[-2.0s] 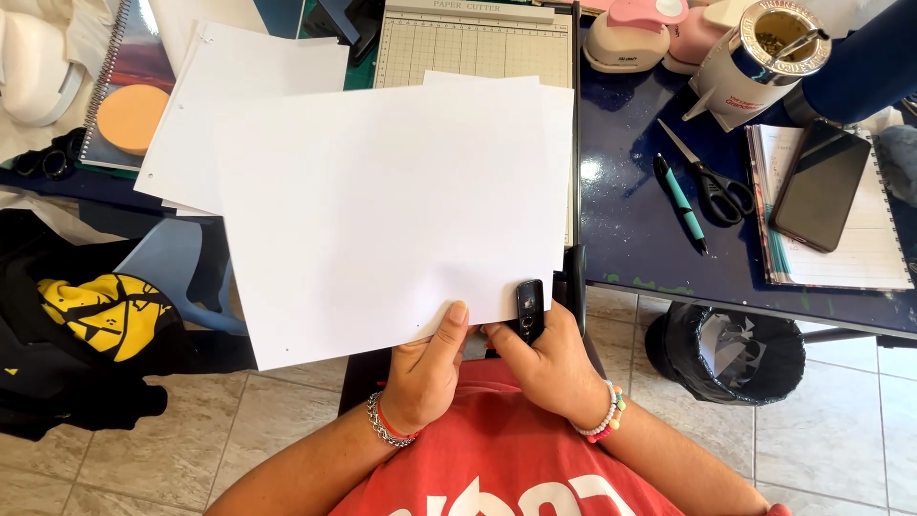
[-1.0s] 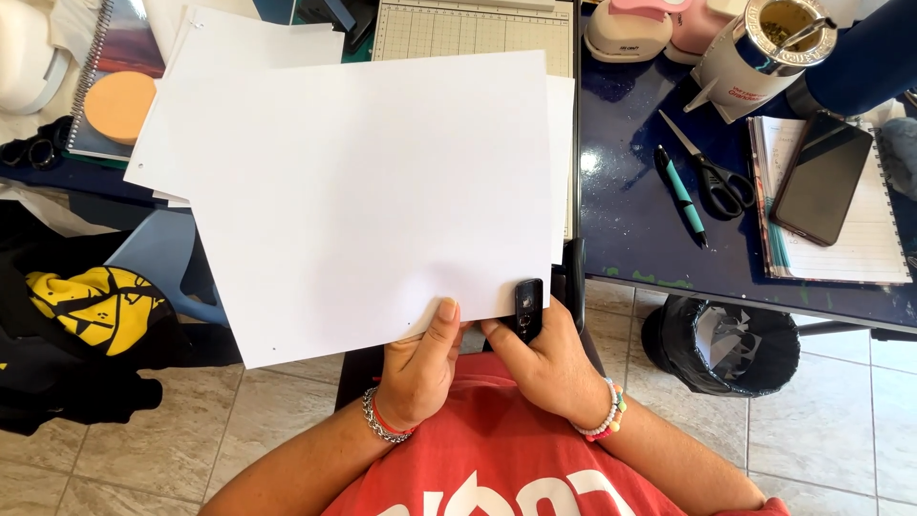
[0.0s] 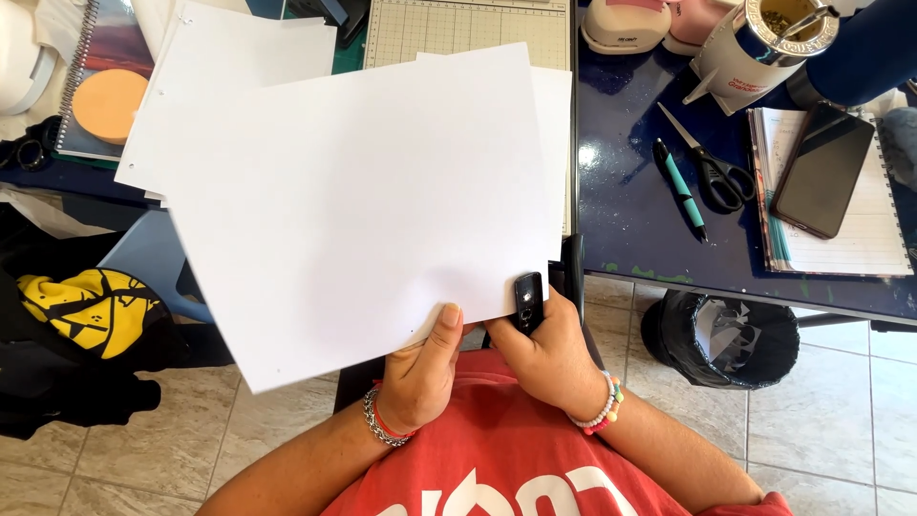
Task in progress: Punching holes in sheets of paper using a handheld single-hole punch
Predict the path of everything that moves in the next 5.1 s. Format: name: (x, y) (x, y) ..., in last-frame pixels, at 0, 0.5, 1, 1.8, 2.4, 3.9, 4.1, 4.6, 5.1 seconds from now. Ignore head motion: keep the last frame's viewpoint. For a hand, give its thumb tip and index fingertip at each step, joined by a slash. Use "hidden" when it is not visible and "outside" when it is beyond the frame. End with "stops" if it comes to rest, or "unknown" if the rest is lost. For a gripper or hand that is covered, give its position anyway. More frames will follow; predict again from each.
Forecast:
black handheld hole punch: (527, 301) (542, 295) (530, 301) (496, 317) (499, 311) (468, 332) stops
white paper sheet: (361, 209) (391, 217) (385, 187) (468, 190) (457, 199) (493, 184) (482, 190) (475, 185) (463, 187)
left hand: (459, 313)/(478, 305) (368, 323)/(395, 286) (374, 295)/(383, 250) (435, 296)/(457, 278) (445, 294)/(460, 268) (450, 268)/(476, 300) (450, 270)/(478, 301) (450, 277)/(482, 288) (431, 257)/(458, 284)
right hand: (495, 314)/(505, 329) (496, 304)/(520, 316) (473, 326)/(495, 311) (449, 337)/(470, 344) (460, 328)/(478, 340) (430, 345)/(460, 357) (431, 345)/(461, 359) (423, 345)/(456, 358) (437, 362)/(467, 357)

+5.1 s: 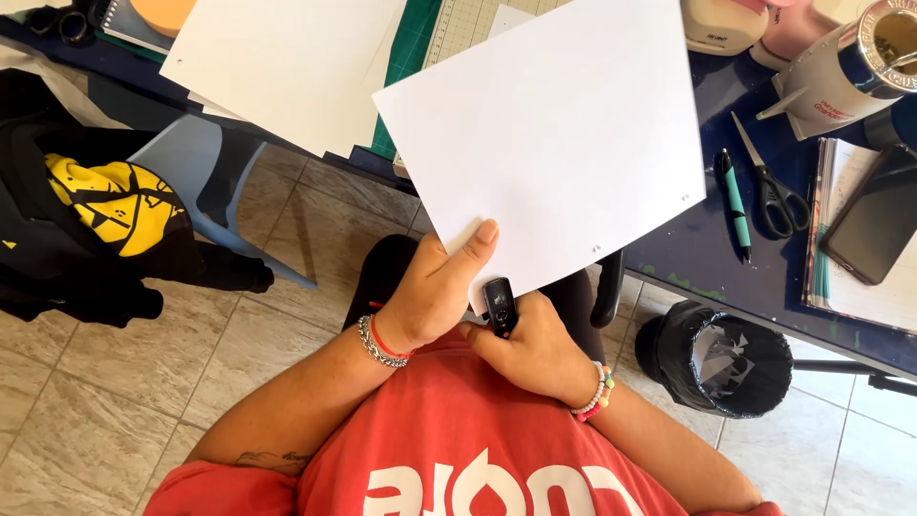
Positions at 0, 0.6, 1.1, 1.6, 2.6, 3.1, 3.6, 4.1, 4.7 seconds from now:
black handheld hole punch: (500, 305) (497, 306) (493, 307) (494, 308) (494, 308) (496, 308) (502, 317) (511, 325) (576, 313)
white paper sheet: (552, 146) (561, 162) (572, 163) (572, 160) (578, 161) (571, 162) (460, 50) (226, 13) (284, 34)
left hand: (501, 213)/(521, 247) (506, 222)/(520, 252) (504, 234)/(534, 231) (510, 225)/(525, 259) (504, 234)/(537, 225) (514, 237)/(529, 260) (391, 168)/(406, 135) (141, 8)/outside (474, 43)/outside
right hand: (464, 325)/(493, 326) (458, 314)/(485, 305) (455, 319)/(468, 266) (455, 320)/(474, 265) (452, 319)/(479, 256) (452, 323)/(474, 296) (473, 356)/(468, 330) (489, 325)/(473, 310) (600, 339)/(537, 287)

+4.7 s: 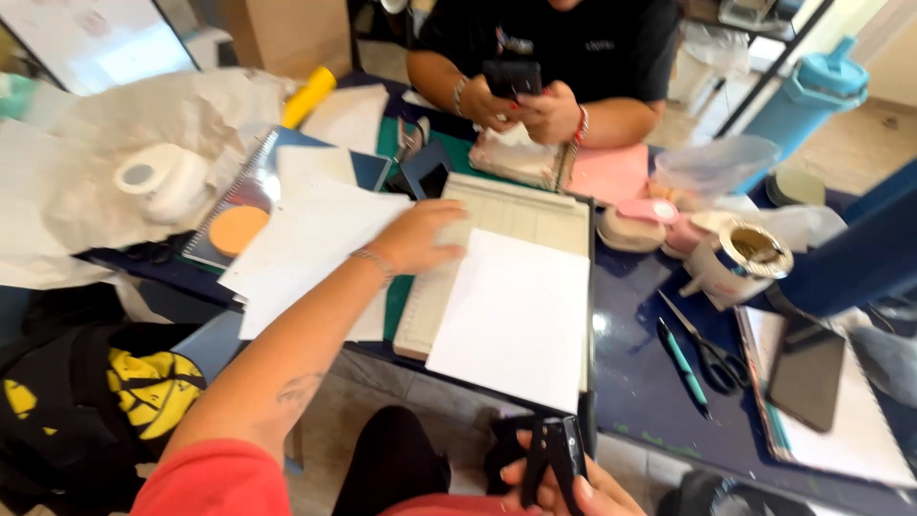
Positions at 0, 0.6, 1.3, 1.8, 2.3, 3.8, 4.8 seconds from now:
black handheld hole punch: (556, 459) (553, 480) (553, 502) (550, 486) (565, 484) (598, 467) (593, 468)
white paper sheet: (513, 315) (539, 323) (410, 336) (400, 373) (451, 388) (462, 365) (458, 371)
left hand: (458, 249)/(464, 210) (505, 277)/(499, 232) (363, 267)/(359, 238) (309, 406)/(287, 375) (329, 434)/(305, 397) (339, 436)/(309, 405) (339, 444)/(305, 420)
right hand: (577, 480)/(522, 439) (565, 512)/(517, 457) outside/(521, 472) outside/(524, 479) (532, 504)/(545, 497) (571, 483)/(582, 486) (573, 479)/(597, 493)

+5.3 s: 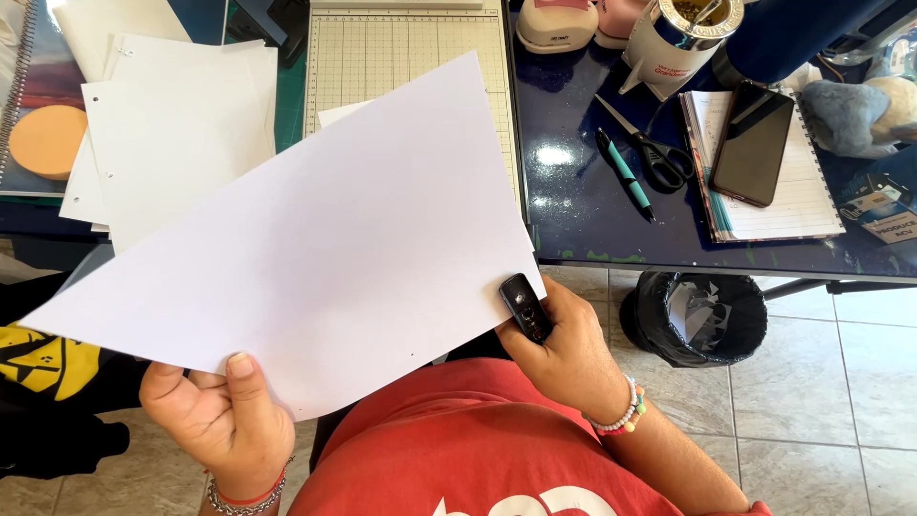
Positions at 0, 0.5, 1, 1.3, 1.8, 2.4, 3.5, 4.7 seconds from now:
black handheld hole punch: (524, 307) (529, 317) (519, 316) (517, 324) (521, 317) (519, 318) (522, 308) (479, 333)
white paper sheet: (332, 251) (340, 258) (319, 250) (318, 247) (317, 245) (321, 251) (343, 248) (407, 231)
left hand: (238, 360)/(175, 350) (241, 371)/(172, 367) (224, 366)/(160, 337) (215, 357)/(154, 330) (218, 360)/(152, 334) (214, 362)/(140, 335) (239, 346)/(192, 305) (322, 333)/(276, 297)
right hand: (511, 321)/(535, 327) (511, 326)/(543, 334) (484, 338)/(518, 335) (486, 342)/(531, 342) (493, 330)/(527, 336) (496, 332)/(532, 340) (481, 334)/(486, 345) (447, 356)/(498, 360)

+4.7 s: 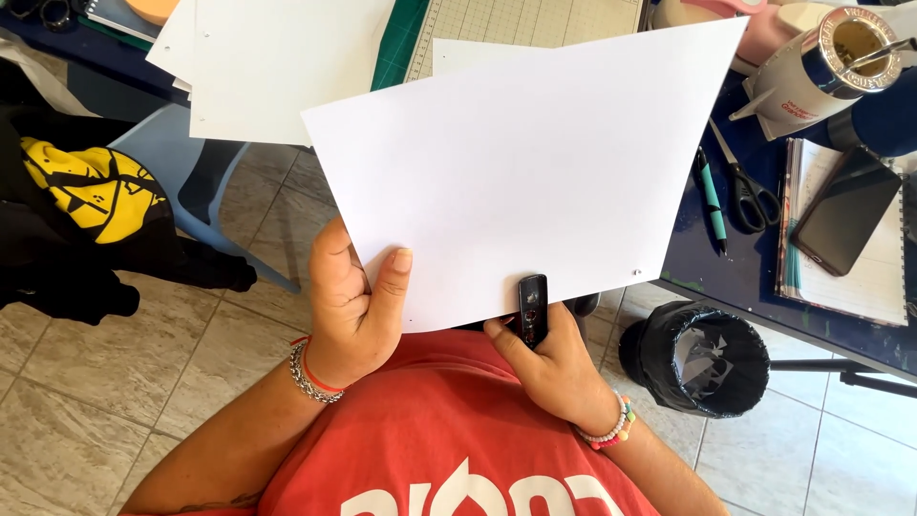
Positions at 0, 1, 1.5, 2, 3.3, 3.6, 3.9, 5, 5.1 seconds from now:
black handheld hole punch: (532, 310) (525, 304) (522, 299) (508, 315) stops
left hand: (399, 258)/(367, 208) (399, 261)/(366, 217) (416, 264)/(378, 213) (408, 243)/(385, 185) (407, 245)/(378, 184) (406, 245)/(373, 181) stops
right hand: (492, 322)/(543, 341) (497, 314)/(520, 341) (486, 310)/(511, 329) (471, 330)/(505, 334) (479, 331)/(513, 340) (478, 330)/(509, 337) (477, 331)/(510, 342) stops

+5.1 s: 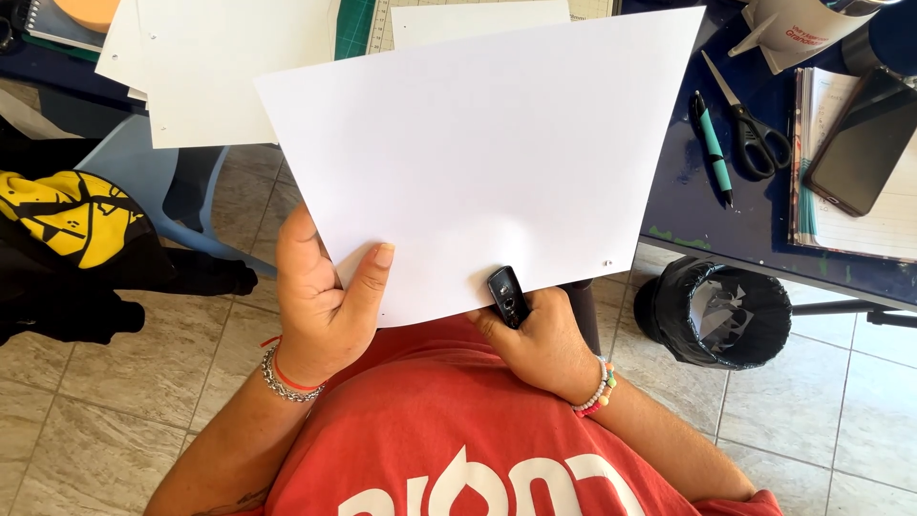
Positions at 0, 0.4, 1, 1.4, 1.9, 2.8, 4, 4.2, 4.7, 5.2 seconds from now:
black handheld hole punch: (506, 295) (508, 293) (507, 294) (509, 290) (520, 285) (460, 313) (468, 308) stops
white paper sheet: (480, 165) (482, 167) (475, 165) (478, 166) (477, 161) (519, 160) (519, 174) (512, 172) (461, 190) (471, 185)
left hand: (381, 245)/(332, 186) (385, 247)/(336, 192) (383, 249)/(337, 193) (386, 251)/(337, 195) (396, 252)/(383, 183) (418, 239)/(434, 201) (429, 236)/(446, 194) (432, 237)/(445, 217) (427, 235)/(445, 262) (428, 237)/(443, 278)
right hand: (481, 313)/(508, 328) (486, 308)/(512, 325) (481, 311)/(510, 328) (485, 307)/(511, 325) (486, 307)/(511, 308) (449, 357)/(440, 299) (457, 351)/(466, 358) (465, 349)/(479, 351) (456, 340)/(459, 349) (459, 348)/(461, 338)

